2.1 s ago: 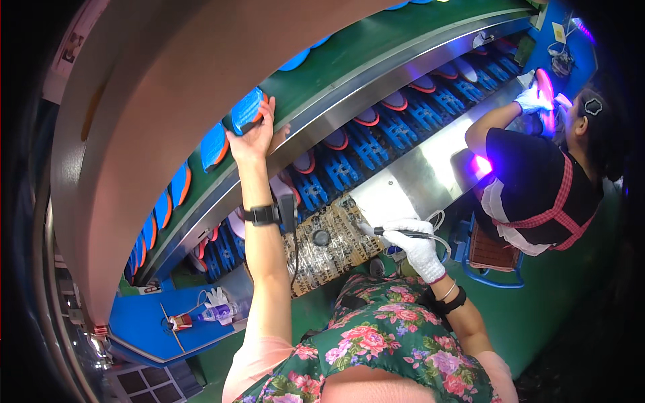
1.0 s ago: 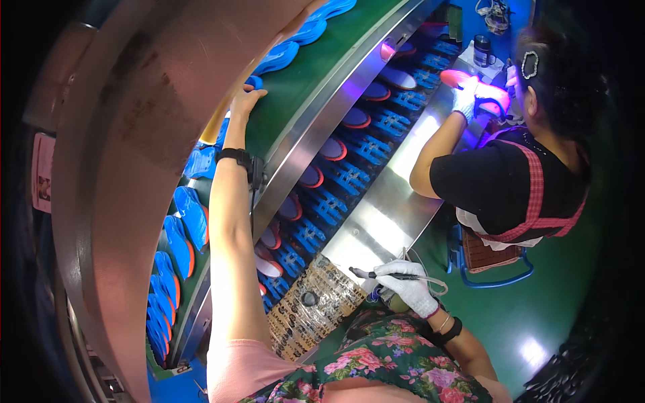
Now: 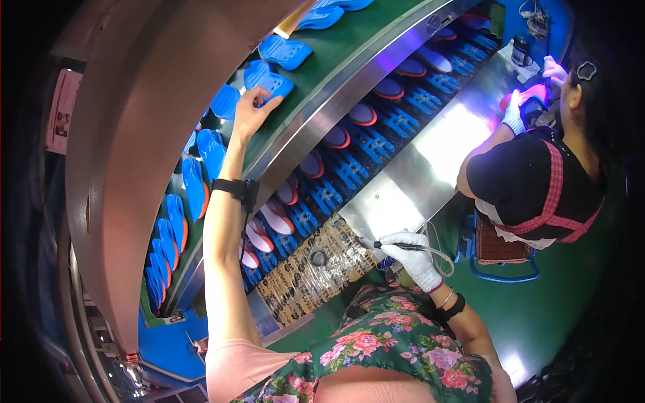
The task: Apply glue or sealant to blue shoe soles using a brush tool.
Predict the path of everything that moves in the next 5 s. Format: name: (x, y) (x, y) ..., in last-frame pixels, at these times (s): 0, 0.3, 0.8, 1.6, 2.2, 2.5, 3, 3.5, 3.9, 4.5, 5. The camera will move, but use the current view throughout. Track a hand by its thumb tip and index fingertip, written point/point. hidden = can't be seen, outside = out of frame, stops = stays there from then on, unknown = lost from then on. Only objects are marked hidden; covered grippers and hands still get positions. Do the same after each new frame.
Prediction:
glue brush with tube: (391, 245) (391, 242) (390, 255) (379, 257) (335, 284) (331, 276) (310, 282) (318, 265) (309, 274) (319, 288) (322, 297)
blue sole with orange rim: (226, 102) (240, 102) (261, 79) (260, 189) (329, 255) (331, 265) (328, 268) (323, 274) (313, 263) (302, 259) (294, 250)
blue sole with orange rim: (267, 81) (290, 59) (290, 59) (290, 59) (290, 59) (290, 59) hidden hidden hidden hidden hidden
left hand: (280, 99)/(268, 102) (255, 104)/(239, 100) (290, 85)/(278, 72) (268, 225)/(243, 195) (321, 282)/(334, 248) (290, 257)/(327, 230) (297, 269)/(336, 243) (287, 268)/(324, 236) (278, 266)/(312, 239) (266, 266)/(321, 246) (266, 255)/(315, 246)
right hand: (386, 248)/(384, 240) (386, 246)/(383, 239) (384, 259)/(382, 253) (377, 258)/(373, 249) (339, 289)/(334, 280) (335, 282)/(329, 273) (323, 296)/(307, 288) (328, 281)/(319, 275) (326, 290)/(313, 284) (330, 300)/(322, 293) (334, 307)/(323, 305)

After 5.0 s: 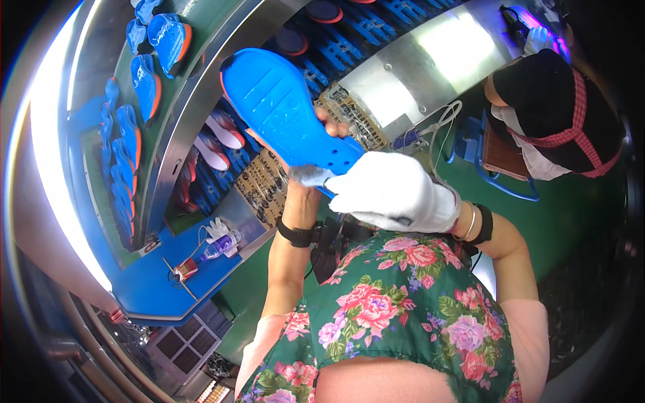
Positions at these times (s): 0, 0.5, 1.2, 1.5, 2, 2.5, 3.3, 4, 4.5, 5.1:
glue brush with tube: (338, 184) (357, 172) (363, 179) (385, 131) (385, 136) (368, 122) (327, 109) (340, 121) (357, 183) (370, 196)
blue sole with orange rim: (289, 121) (294, 115) (337, 113) (337, 120) (350, 128) (332, 119) (336, 115) (308, 112) (300, 107) (318, 99)
left hand: (245, 138)/(318, 115) (246, 123)/(317, 97) (278, 91)/(351, 96) (306, 113)/(350, 101) (313, 128)/(348, 112) (304, 134)/(344, 103) (309, 137)/(351, 108) (286, 126)/(334, 86) (279, 119)/(334, 81) (280, 112)/(347, 82)
right hand: (355, 201)/(341, 197) (366, 191)/(356, 182) (371, 190)/(363, 188) (390, 140)/(383, 128) (395, 147)/(387, 136) (380, 137)/(373, 123) (359, 143)/(340, 127) (365, 149)/(356, 140) (381, 195)/(369, 190) (390, 205)/(383, 203)

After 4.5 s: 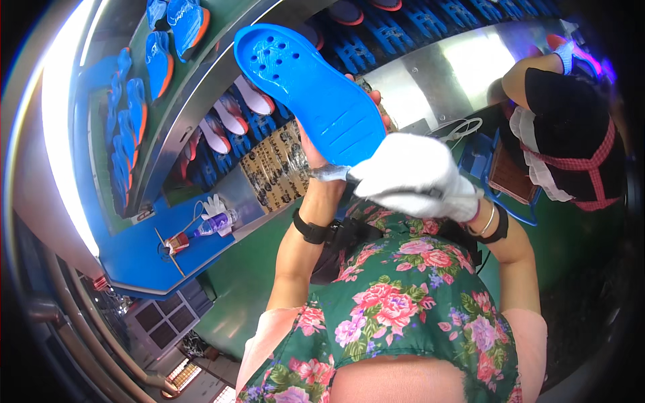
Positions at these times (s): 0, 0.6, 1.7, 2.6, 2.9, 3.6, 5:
glue brush with tube: (355, 178) (367, 194) (383, 178) (412, 86) (379, 149) (463, 141) (440, 138)
blue sole with orange rim: (310, 96) (330, 92) (387, 105) (368, 109) (356, 94) (291, 36) outside
left hand: (288, 105)/(348, 75) (290, 98)/(360, 78) (333, 99)/(390, 105) (341, 107)/(389, 104) (324, 98)/(372, 88) (205, 74)/(327, 12) outside
right hand: (377, 195)/(366, 187) (384, 206)/(378, 202) (402, 204)/(390, 201) (423, 99)/(417, 88) (396, 173)/(385, 168) (475, 149)/(475, 135) (439, 141)/(437, 130)

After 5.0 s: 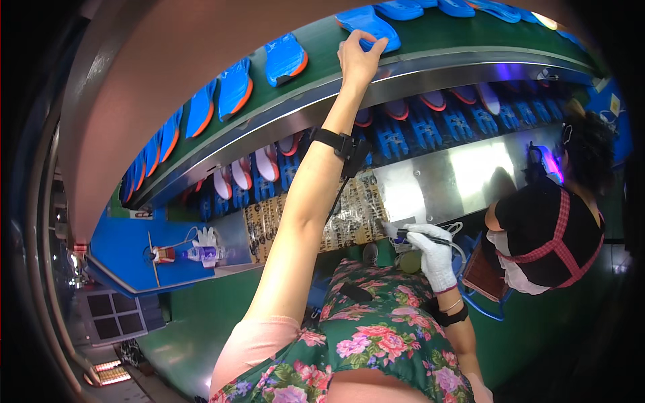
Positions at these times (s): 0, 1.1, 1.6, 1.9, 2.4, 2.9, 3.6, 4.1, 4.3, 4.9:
glue brush with tube: (411, 235) (439, 220) (394, 212) (387, 180) (357, 209) (360, 218) (360, 237) (359, 250) (369, 248) (364, 274)
blue sole with orange rim: (368, 27) (381, 201) (370, 222) (373, 222) (366, 222) (355, 214) (336, 199) (335, 200) (323, 200) (332, 199)
left hand: (388, 43)/(372, 42) (373, 214)/(388, 196) (318, 200)/(386, 195) (329, 207)/(378, 193) (324, 204)/(374, 192) (310, 203)/(364, 188) (285, 196)/(356, 186) (296, 194)/(358, 202) (283, 196)/(341, 188) (286, 184)/(343, 181)
right hand: (410, 237)/(410, 228) (447, 228)/(447, 216) (397, 225)/(397, 211) (393, 210)/(389, 196) (370, 236)/(360, 223) (374, 238)/(366, 227) (371, 251)/(367, 243) (365, 269)/(360, 262) (371, 264)/(368, 254) (370, 282)/(369, 275)

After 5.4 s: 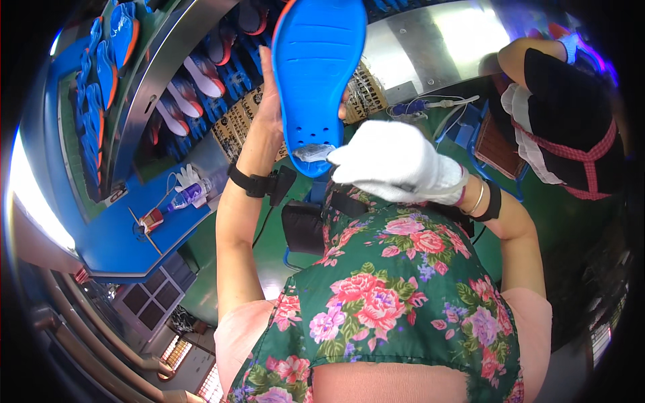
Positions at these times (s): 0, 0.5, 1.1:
glue brush with tube: (338, 156) (367, 114) (380, 99)
blue sole with orange rim: (314, 81) (324, 87) (351, 97)
left hand: (247, 52)/(345, 57) (269, 64)/(340, 57) (317, 88)/(355, 80)
right hand: (358, 188)/(342, 181) (379, 118)/(370, 107) (389, 108)/(383, 100)

